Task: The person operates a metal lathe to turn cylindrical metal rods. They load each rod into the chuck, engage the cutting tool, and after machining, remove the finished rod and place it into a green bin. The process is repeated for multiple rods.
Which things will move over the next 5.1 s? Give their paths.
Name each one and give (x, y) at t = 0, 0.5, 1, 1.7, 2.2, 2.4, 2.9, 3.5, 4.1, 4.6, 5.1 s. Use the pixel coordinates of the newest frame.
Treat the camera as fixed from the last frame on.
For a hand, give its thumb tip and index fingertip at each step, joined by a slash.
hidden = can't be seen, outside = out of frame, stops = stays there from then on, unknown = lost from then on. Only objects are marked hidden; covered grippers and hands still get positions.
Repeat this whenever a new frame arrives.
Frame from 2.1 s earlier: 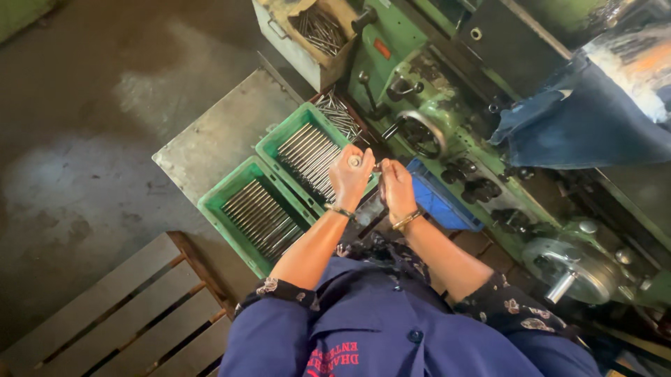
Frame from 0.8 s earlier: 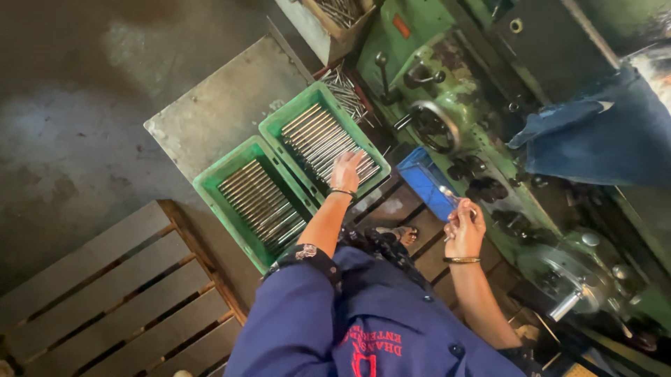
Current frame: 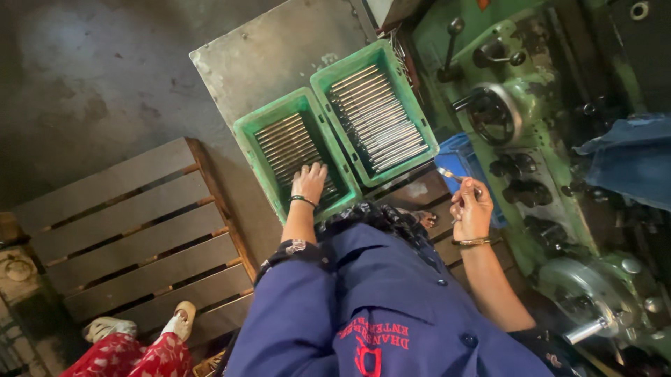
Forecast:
steel rod: (315, 186) (318, 161) (445, 172) (467, 188) (489, 190) (502, 200) (534, 207) (384, 171) (422, 172) (447, 158) (550, 144)
small metal driving dog clamp: (446, 173) (448, 177) (454, 161) (470, 184) hidden hidden hidden (364, 150) (409, 147) (434, 130) (543, 110)
left hand: (323, 174)/(326, 163) (325, 154)/(321, 146) (438, 137)/(454, 166) (477, 161)/(480, 184) (530, 246)/(511, 233) (540, 264)/(532, 254) (543, 286)/(539, 268) (379, 151)/(384, 156) (424, 154)/(424, 155) (451, 143)/(447, 139) (558, 137)/(553, 121)
right hand: (470, 181)/(464, 183) (472, 186)/(465, 186) (474, 177)/(472, 172) (497, 202)/(479, 198) (498, 226)/(476, 250) (486, 240)/(488, 269) (514, 255)/(495, 274) (442, 324)/(443, 329) (471, 291)/(462, 292) (507, 274)/(500, 278) (595, 243)/(593, 234)

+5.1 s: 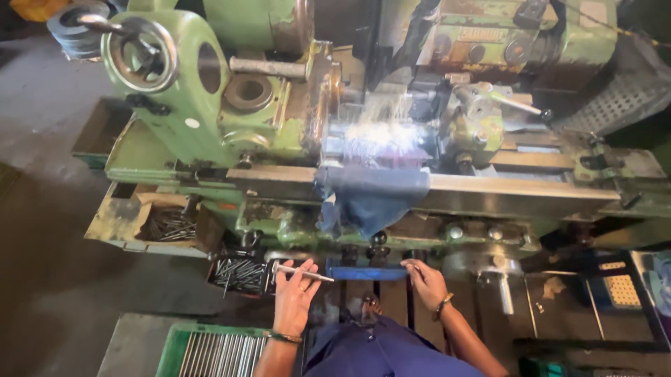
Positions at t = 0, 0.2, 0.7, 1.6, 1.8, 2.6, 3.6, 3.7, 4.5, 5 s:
steel rod: (305, 273) (329, 225) (415, 92) (406, 97) (405, 94) (403, 92) (402, 90) (398, 90) stops
steel rod: hidden (395, 94) (395, 94) (395, 94) (395, 94) (395, 94) (398, 113) (395, 115) (391, 117) (402, 114)
small metal driving dog clamp: (276, 269) (303, 207) (394, 75) (384, 94) (383, 92) (381, 91) (377, 90) (374, 90) stops
tailstock lever with black knob: (518, 105) (518, 105) (509, 96) (508, 101) (508, 101) (508, 99) (503, 99) (503, 100) (501, 101) (519, 98)
left hand: (299, 270)/(292, 261) (325, 221)/(320, 210) (417, 79)/(412, 80) (396, 82)/(398, 92) (395, 82)/(397, 91) (393, 81)/(394, 89) (388, 77)/(387, 82) (385, 78)/(384, 83) (382, 81)/(382, 83) (388, 79)/(387, 79)
right hand: (409, 267)/(404, 262) (453, 222)/(448, 215) (527, 97)/(529, 96) (529, 103)/(534, 106) (529, 103)/(533, 107) (529, 102)/(533, 105) (525, 107)/(531, 111) (525, 107)/(531, 111) (522, 110)/(529, 117) (664, 149)/(652, 145)

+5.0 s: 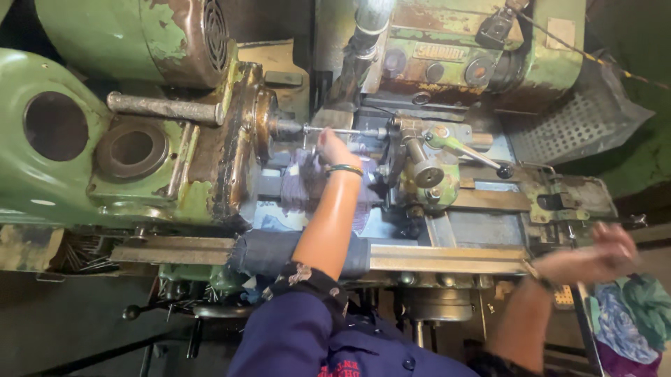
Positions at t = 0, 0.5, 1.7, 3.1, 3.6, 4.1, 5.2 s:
steel rod: (346, 155) (295, 237) outside outside outside hidden hidden
small metal driving dog clamp: hidden (286, 205) outside outside outside outside outside
left hand: (327, 119)/(326, 116) (300, 201)/(295, 177) outside outside outside outside outside
right hand: (626, 246)/(613, 233) (493, 278)/(479, 281) outside outside outside outside outside

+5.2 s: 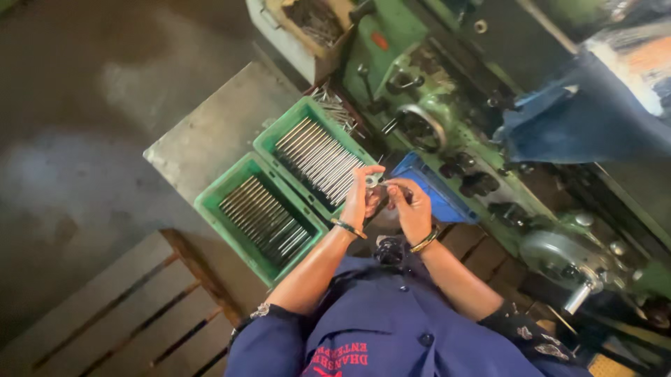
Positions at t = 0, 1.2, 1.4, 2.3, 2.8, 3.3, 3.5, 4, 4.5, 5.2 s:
steel rod: (370, 191) (388, 184) (396, 184) (423, 189) (415, 190) (370, 199) (336, 195) (373, 175) (413, 144) outside
small metal driving dog clamp: (373, 180) hidden hidden (443, 220) (392, 189) (359, 169) (311, 180) (350, 158) (396, 121) outside
left hand: (355, 169)/(381, 170) (439, 220)/(412, 210) (448, 224)/(423, 222) (468, 226)/(450, 215) (454, 243)/(441, 237) (376, 168)/(368, 166) (320, 173)/(328, 177) (367, 166)/(365, 160) (413, 141)/(408, 128) outside
right hand: (392, 188)/(389, 185) (427, 219)/(417, 232) (418, 223)/(411, 244) (460, 220)/(445, 238) (426, 231)/(428, 261) (494, 233)/(475, 237) (487, 246)/(474, 245) (502, 236)/(487, 229) (590, 217)/(572, 208) outside

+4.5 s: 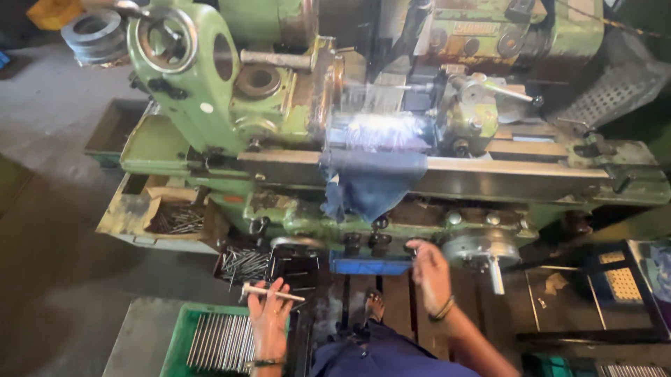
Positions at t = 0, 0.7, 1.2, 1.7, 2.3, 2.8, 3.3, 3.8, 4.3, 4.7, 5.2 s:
steel rod: (384, 87) (384, 87) (384, 87) (384, 87) (384, 87) (396, 88) (396, 108) (392, 108) (390, 108) (415, 97) (376, 126)
steel rod: (275, 293) (406, 64) (396, 76) (401, 81) (405, 79) (397, 69) (394, 79) stops
small metal driving dog clamp: hidden hidden hidden (373, 78) (373, 78) (376, 82) hidden hidden hidden hidden (375, 93)
small metal driving dog clamp: (246, 290) (383, 51) (375, 72) (385, 77) (384, 76) (377, 68) (376, 76) stops
tailstock lever with black knob: (510, 92) (506, 83) (498, 83) (501, 85) (500, 85) (499, 87) (498, 88) (496, 90) (502, 83) (513, 89) (513, 89)
left hand: (270, 294)/(263, 284) (402, 55)/(405, 58) (399, 68)/(405, 77) (397, 67)/(400, 76) (397, 67)/(399, 74) (387, 59)/(388, 66) (385, 66)/(387, 74) (384, 69)/(386, 75) (383, 69)/(385, 76) (406, 65)/(400, 63) (392, 91)/(389, 79)
right hand: (423, 249)/(411, 248) (524, 82)/(526, 84) (519, 84)/(523, 86) (521, 87)/(523, 89) (520, 87)/(522, 89) (518, 91)/(523, 99) (518, 90)/(523, 96) (516, 93)/(522, 101) (519, 83)/(521, 86) (639, 170)/(623, 172) (535, 194)/(528, 201)

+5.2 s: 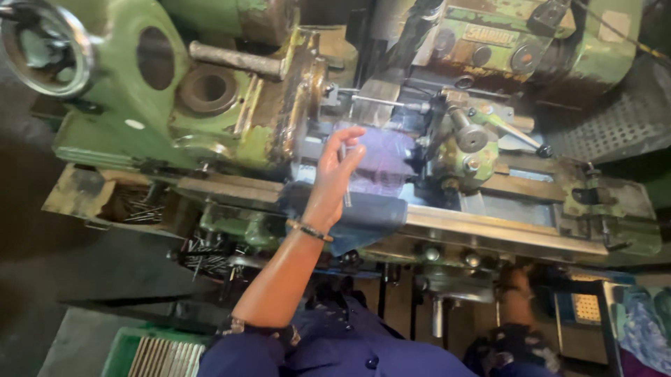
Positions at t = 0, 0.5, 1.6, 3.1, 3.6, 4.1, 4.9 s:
steel rod: (345, 173) (231, 289) outside hidden hidden hidden hidden
small metal driving dog clamp: (343, 147) (239, 274) outside (248, 353) outside outside outside
left hand: (363, 151)/(362, 133) (254, 270)/(245, 269) outside outside outside outside outside
right hand: (518, 255)/(510, 261) (330, 278)/(325, 280) outside (261, 354)/(263, 353) outside outside outside

